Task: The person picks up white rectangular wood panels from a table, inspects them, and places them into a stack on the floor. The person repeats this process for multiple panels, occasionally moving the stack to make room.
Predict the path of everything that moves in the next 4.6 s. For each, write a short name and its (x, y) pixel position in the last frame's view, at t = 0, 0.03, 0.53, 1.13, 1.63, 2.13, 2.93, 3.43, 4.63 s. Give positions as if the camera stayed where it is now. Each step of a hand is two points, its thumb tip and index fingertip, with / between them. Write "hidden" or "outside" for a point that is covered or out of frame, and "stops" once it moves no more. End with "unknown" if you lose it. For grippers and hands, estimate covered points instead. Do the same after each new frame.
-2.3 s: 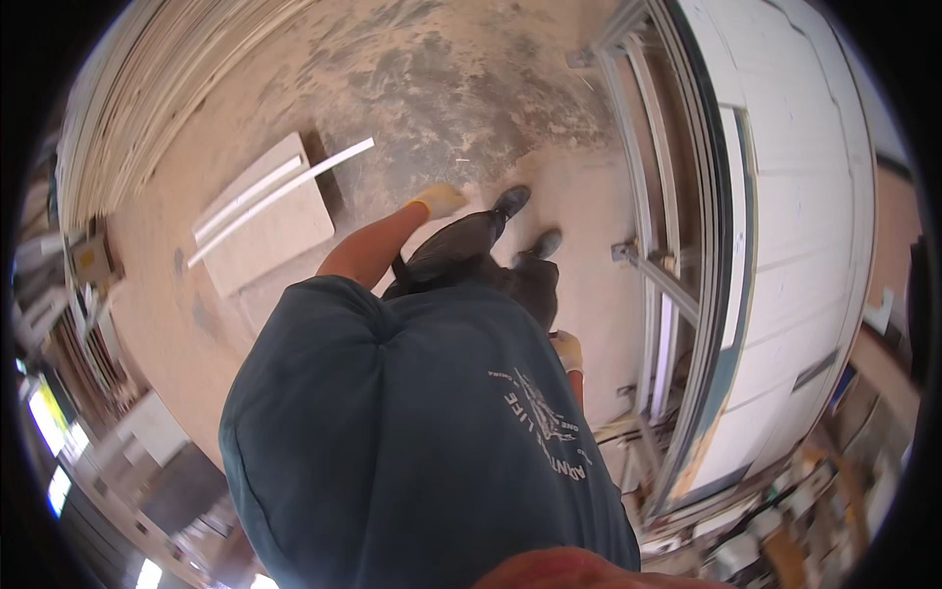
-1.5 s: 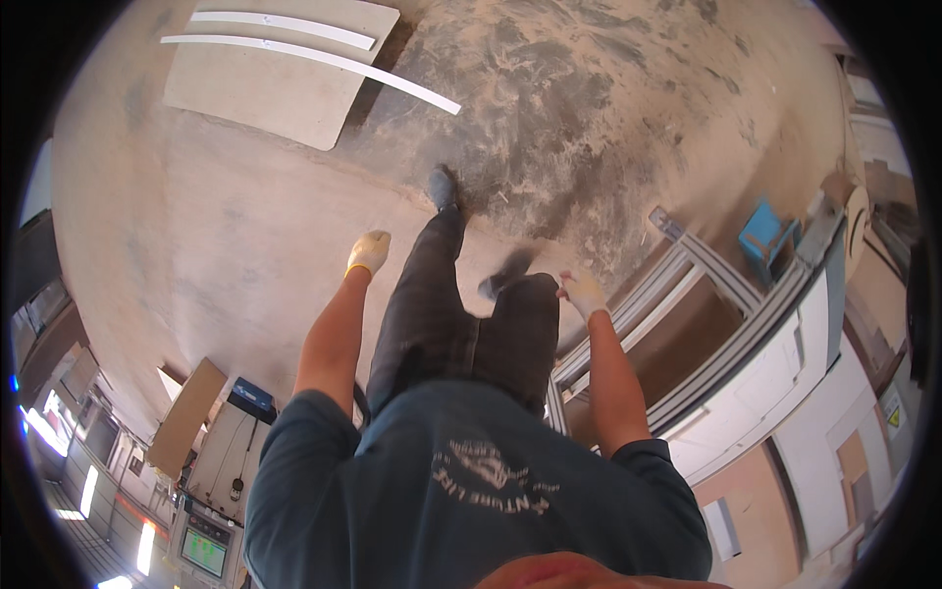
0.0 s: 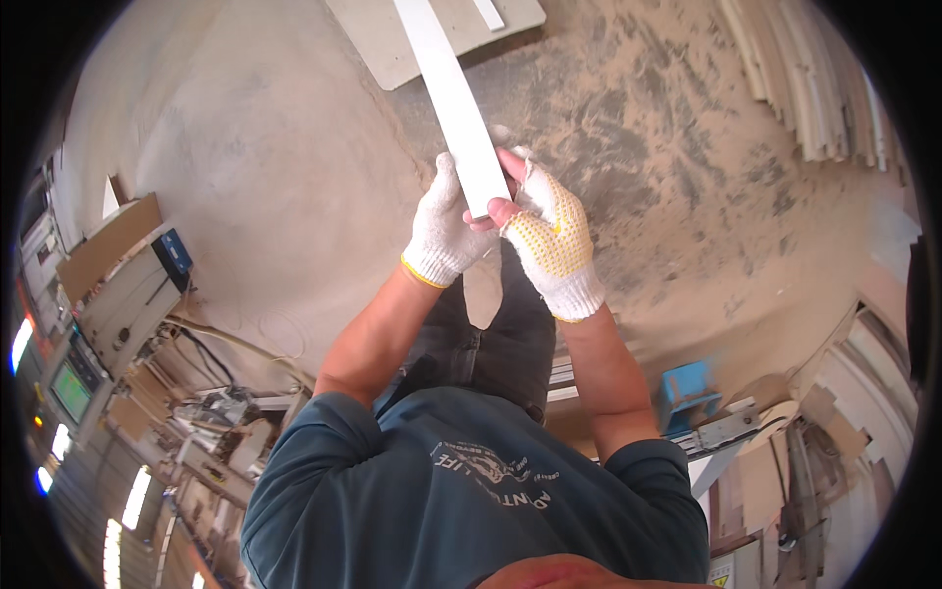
long white wood strip: (434, 59) (438, 57) (423, 8) outside outside outside (480, 7) outside (423, 0)
left hand: (424, 146)/(501, 129) (416, 152)/(498, 132) (317, 299)/(419, 208) (147, 251)/(174, 247) unknown
right hand: (496, 201)/(496, 153) (491, 202)/(492, 152) (379, 273)/(400, 185) (235, 535)/(205, 385) unknown

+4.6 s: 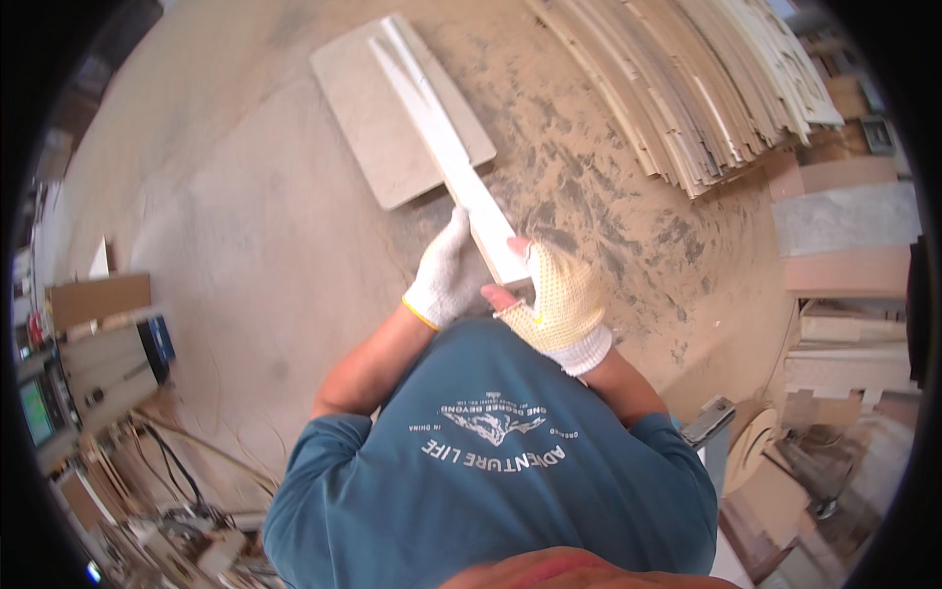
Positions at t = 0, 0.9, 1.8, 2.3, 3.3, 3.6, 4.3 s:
long white wood strip: (437, 135) (452, 105) (465, 180) (455, 240) (446, 226) (430, 216) (420, 137)
left hand: (453, 205)/(502, 202) (463, 127)/(479, 93) (449, 180)/(479, 176) (407, 239)/(438, 237) (423, 241)/(454, 241) (407, 217)/(433, 218) (410, 118)/(431, 108)
right hand: (490, 296)/(519, 242) (620, 275)/(607, 273) (644, 466)/(636, 456) outside outside outside/(502, 582) (516, 445)/(564, 451)

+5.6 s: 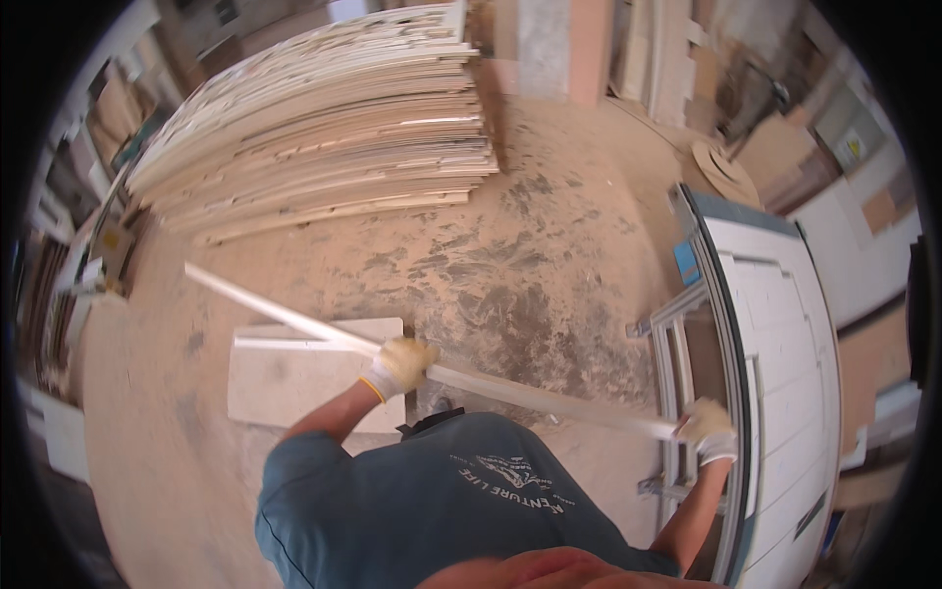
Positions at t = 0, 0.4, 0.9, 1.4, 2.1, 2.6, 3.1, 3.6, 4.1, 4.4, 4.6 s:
long white wood strip: (405, 358) (369, 293) (323, 169) (326, 133) (290, 91) (328, 108) (328, 108) (328, 108) (328, 108) hidden hidden
left hand: (422, 369)/(426, 357) (395, 301)/(400, 279) (322, 150)/(343, 142) (352, 107)/(357, 108) (312, 70)/(317, 76) (308, 187)/(308, 190) (374, 196)/(376, 202) (392, 195)/(394, 205) (440, 232)/(443, 242) (489, 244)/(490, 255) (548, 268)/(548, 278)
right hand: (679, 430)/(684, 422) (611, 431)/(603, 417) (503, 262)/(506, 233) (492, 159)/(490, 143) (413, 62)/(411, 56) (464, 20)/(461, 15) (542, 151)/(546, 157) (504, 162)/(501, 166) (510, 166)/(507, 173) (471, 170)/(470, 173) (456, 189)/(456, 193)

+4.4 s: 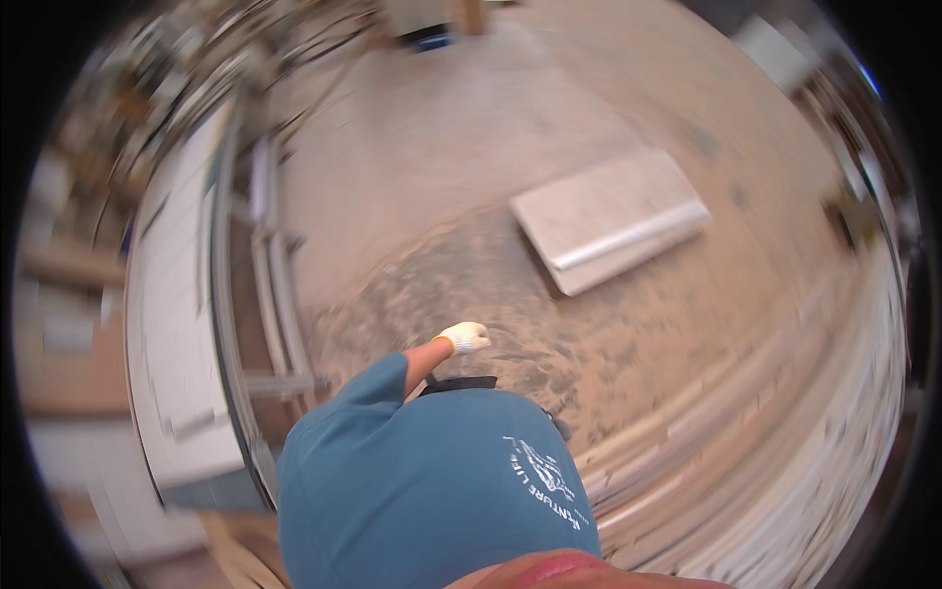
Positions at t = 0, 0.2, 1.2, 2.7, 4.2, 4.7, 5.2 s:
slim white rectangular panel: hidden (207, 385) (196, 359) (201, 246) (279, 218) (415, 326) (490, 294)
short narrow white panel: hidden (190, 417) (190, 417) (198, 417) (182, 400) (153, 378) (244, 195)
wide white rectangular panel: hidden (183, 387) (183, 387) (183, 387) (180, 381) (158, 356) (268, 175)
left hand: (485, 344)/(482, 340) (410, 344)/(410, 341) (227, 401)/(219, 416) (210, 411)/(217, 423) (185, 394)/(191, 390) (155, 370)/(159, 377) (248, 197)/(254, 199)
right hand: (558, 474)/(557, 471) (565, 434)/(563, 431) (329, 233)/(331, 234) (216, 243)/(222, 242) (286, 219)/(295, 222) (426, 347)/(443, 349) (490, 313)/(498, 322)

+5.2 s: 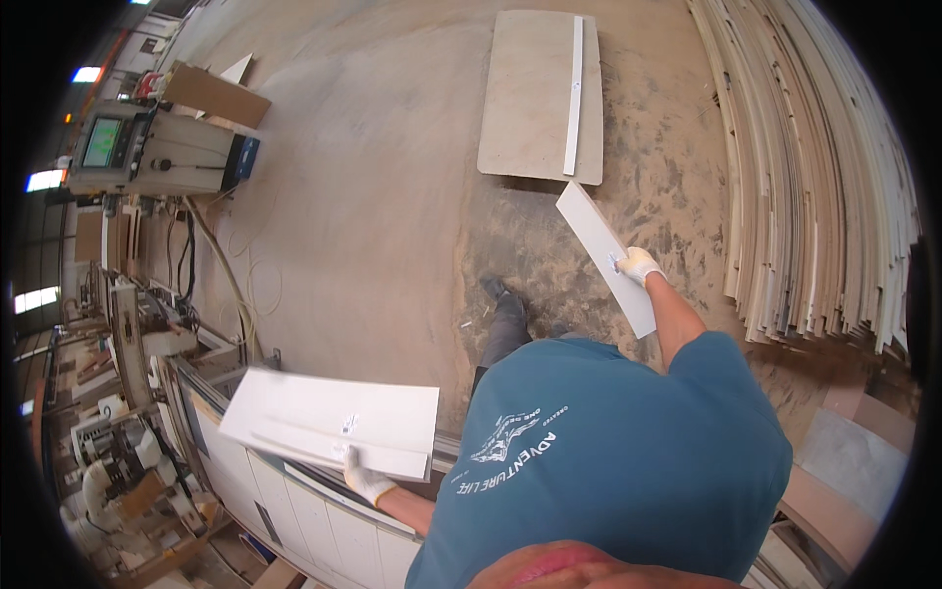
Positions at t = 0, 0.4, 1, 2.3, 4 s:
slim white rectangular panel: (606, 255) (638, 226) (584, 117) (553, 87) (553, 87)
short narrow white panel: (341, 449) (378, 163) (502, 60) (506, 86) (556, 113)
wide white rectangular panel: (336, 414) (401, 151) (512, 68) (519, 92) (519, 92)
left hand: (350, 448)/(350, 439) (386, 179)/(386, 178) (501, 75)/(499, 78) (508, 110)/(498, 111) (555, 168)/(554, 169)
right hand: (617, 266)/(625, 264) (648, 251)/(654, 254) (588, 146)/(595, 152) (561, 163)/(570, 168) (405, 292)/(410, 294)

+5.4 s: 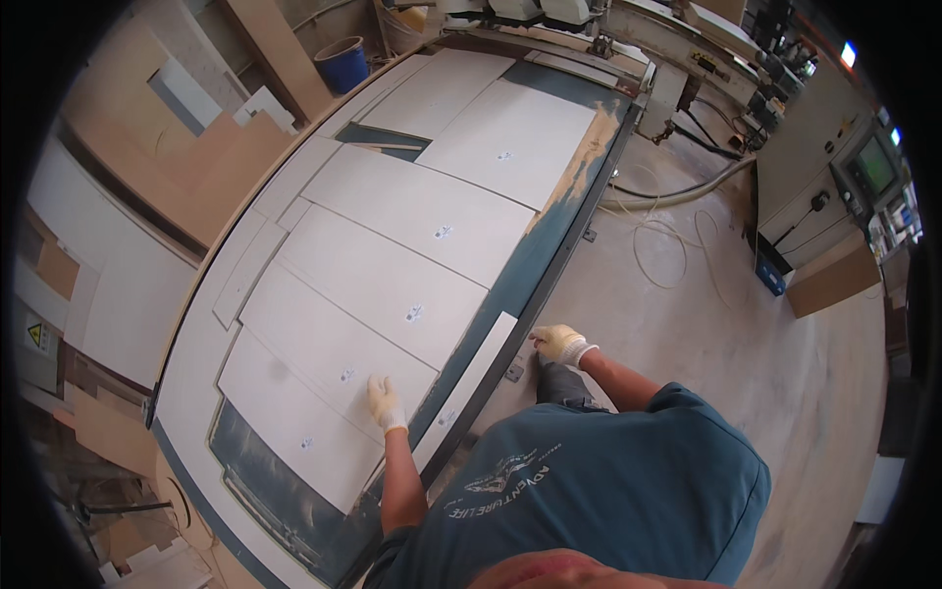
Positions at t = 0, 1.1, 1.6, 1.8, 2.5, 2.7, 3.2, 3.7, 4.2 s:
white rectangular panel with stained edge: (571, 68) (571, 68) (575, 80) (581, 79) (574, 99) (577, 225) (740, 369) (780, 452) (783, 532)
left hand: (388, 374)/(377, 374) (519, 289)/(501, 297) (580, 251)/(565, 264) (574, 186)/(562, 183) (596, 185)/(586, 190) (611, 214)/(591, 216) (743, 357)/(729, 367) (780, 444)/(768, 450) (775, 524)/(765, 527)
right hand: (538, 341)/(532, 336) (607, 116)/(602, 119) (601, 96)/(601, 102) (600, 92)/(598, 97) (636, 122)/(626, 126) (627, 178)/(605, 185) (689, 339)/(684, 351) (754, 437)/(745, 444) (740, 543)/(735, 539)

